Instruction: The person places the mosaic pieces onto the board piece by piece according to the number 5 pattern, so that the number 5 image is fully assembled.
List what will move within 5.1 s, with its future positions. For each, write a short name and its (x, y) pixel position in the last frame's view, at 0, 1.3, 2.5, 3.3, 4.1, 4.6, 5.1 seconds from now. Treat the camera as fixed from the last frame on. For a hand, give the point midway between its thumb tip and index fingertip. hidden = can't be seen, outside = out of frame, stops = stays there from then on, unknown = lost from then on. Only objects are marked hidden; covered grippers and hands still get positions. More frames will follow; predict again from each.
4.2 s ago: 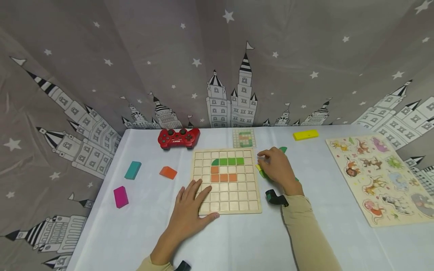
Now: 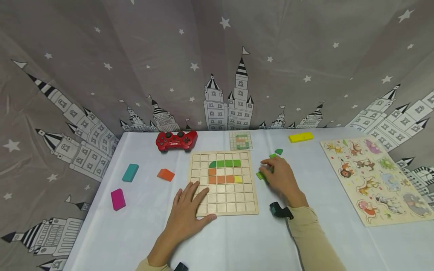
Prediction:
light green square tile: (273, 156) (268, 161) (240, 187) stops
light green square tile: (267, 181) (267, 181) (267, 181) (267, 181) (267, 181) (267, 182) (258, 183)
right hand: (252, 166) (259, 163) (231, 188) (232, 188) (261, 179) (259, 183) (251, 185)

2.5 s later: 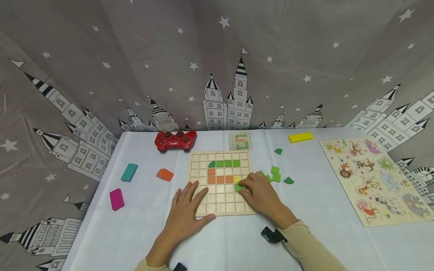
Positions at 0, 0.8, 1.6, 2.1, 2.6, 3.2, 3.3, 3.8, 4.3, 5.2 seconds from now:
light green square tile: (269, 178) (269, 178) (269, 178) (266, 182) (258, 183) (241, 194) stops
right hand: (230, 188) (231, 188) (260, 179) (259, 183) (250, 185) (233, 196) (232, 197) stops

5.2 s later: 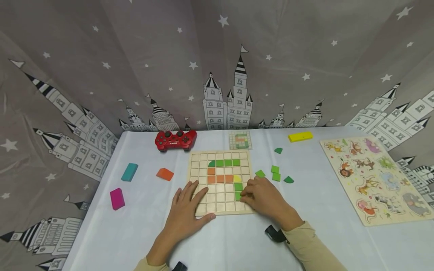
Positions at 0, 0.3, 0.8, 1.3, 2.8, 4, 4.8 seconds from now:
dark green quarter-circle tile: (288, 180) (288, 180) (288, 180) (289, 180) (240, 205) stops
right hand: (233, 199) (243, 198) (278, 183) (279, 180) (230, 206) (230, 207) (243, 196)

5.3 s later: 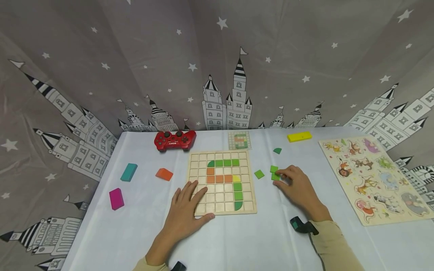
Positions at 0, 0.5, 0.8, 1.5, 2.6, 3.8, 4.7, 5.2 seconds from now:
light green square tile: (275, 176) (275, 177) (275, 179) (254, 187) (229, 207) stops
right hand: (266, 179) (267, 179) (267, 181) (246, 189) (221, 207) (223, 207) (267, 172) (267, 172)

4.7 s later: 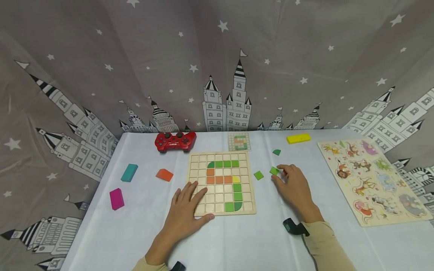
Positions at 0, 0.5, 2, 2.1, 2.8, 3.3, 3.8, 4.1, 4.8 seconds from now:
light green square tile: (274, 171) (273, 171) (220, 207) stops
right hand: (266, 173) (267, 173) (211, 208) (211, 208) (211, 207) (212, 208) (217, 203) (233, 186) (270, 152)

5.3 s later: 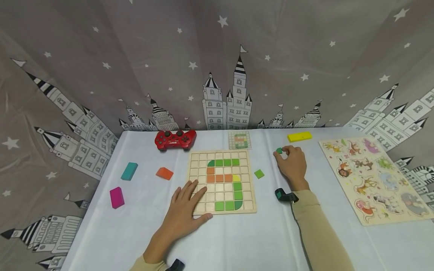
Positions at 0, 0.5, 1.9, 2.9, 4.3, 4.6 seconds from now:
dark green quarter-circle tile: (279, 151) (279, 152) (211, 206) stops
right hand: (272, 151) (271, 153) (203, 205) (203, 206) (255, 174) (254, 173)

